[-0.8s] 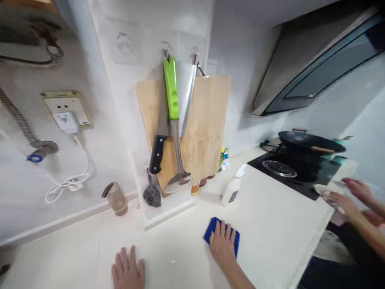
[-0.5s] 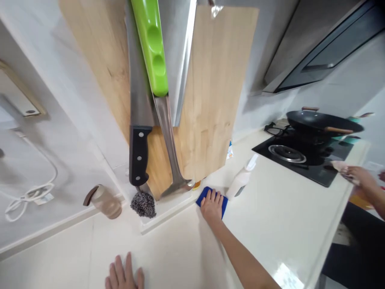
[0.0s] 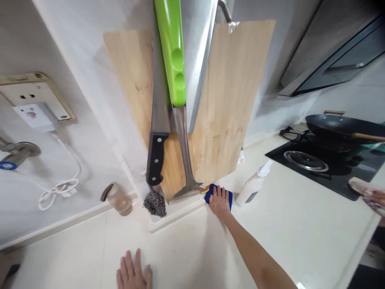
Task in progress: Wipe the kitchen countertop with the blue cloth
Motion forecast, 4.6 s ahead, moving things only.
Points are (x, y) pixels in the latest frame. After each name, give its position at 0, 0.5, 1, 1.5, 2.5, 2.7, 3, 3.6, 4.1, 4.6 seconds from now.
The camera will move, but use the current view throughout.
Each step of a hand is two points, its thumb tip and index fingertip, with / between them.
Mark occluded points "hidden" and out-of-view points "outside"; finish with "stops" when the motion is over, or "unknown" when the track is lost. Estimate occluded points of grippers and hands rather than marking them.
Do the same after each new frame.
blue cloth: (218, 197) (199, 258) outside (230, 244) outside outside outside outside outside (239, 249)
right hand: (212, 197)/(216, 188) (190, 264)/(190, 242) outside/(242, 277) (221, 244)/(223, 228) outside outside outside/(287, 267) outside/(240, 285) outside (229, 247)/(232, 232)

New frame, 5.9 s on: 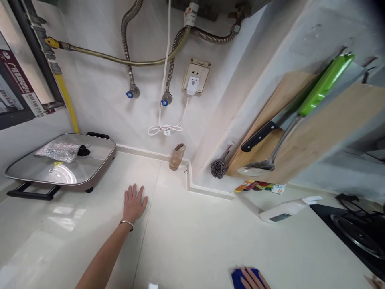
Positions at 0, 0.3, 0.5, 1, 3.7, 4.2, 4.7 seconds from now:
blue cloth: hidden hidden (188, 217) (176, 187) (156, 173) (158, 165) (158, 187)
left hand: (145, 198)/(142, 187) (145, 198)/(142, 187) (145, 198)/(142, 188) (145, 198)/(142, 187) (164, 174)/(161, 166) (166, 167)/(164, 160) (167, 191)/(165, 181)

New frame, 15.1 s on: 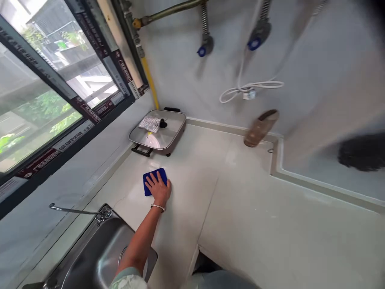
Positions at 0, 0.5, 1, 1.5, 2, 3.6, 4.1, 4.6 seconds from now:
blue cloth: (155, 181) (232, 206) (283, 261) (262, 258) outside (249, 182) (254, 159) (253, 176)
left hand: (167, 181)/(157, 173) (249, 223)/(244, 200) outside/(311, 277) (219, 202)/(220, 188) (212, 193)/(210, 180) unknown

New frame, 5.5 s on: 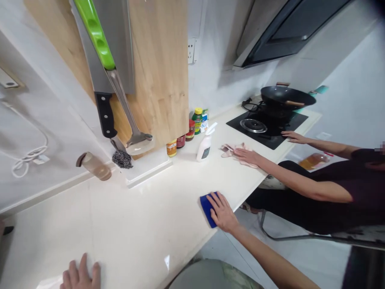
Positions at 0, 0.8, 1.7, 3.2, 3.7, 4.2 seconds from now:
blue cloth: (212, 209) (208, 209) outside outside outside outside
left hand: (95, 264)/(84, 256) (95, 272)/(85, 262) unknown
right hand: (212, 211)/(208, 197) (205, 214)/(206, 199) outside outside unknown

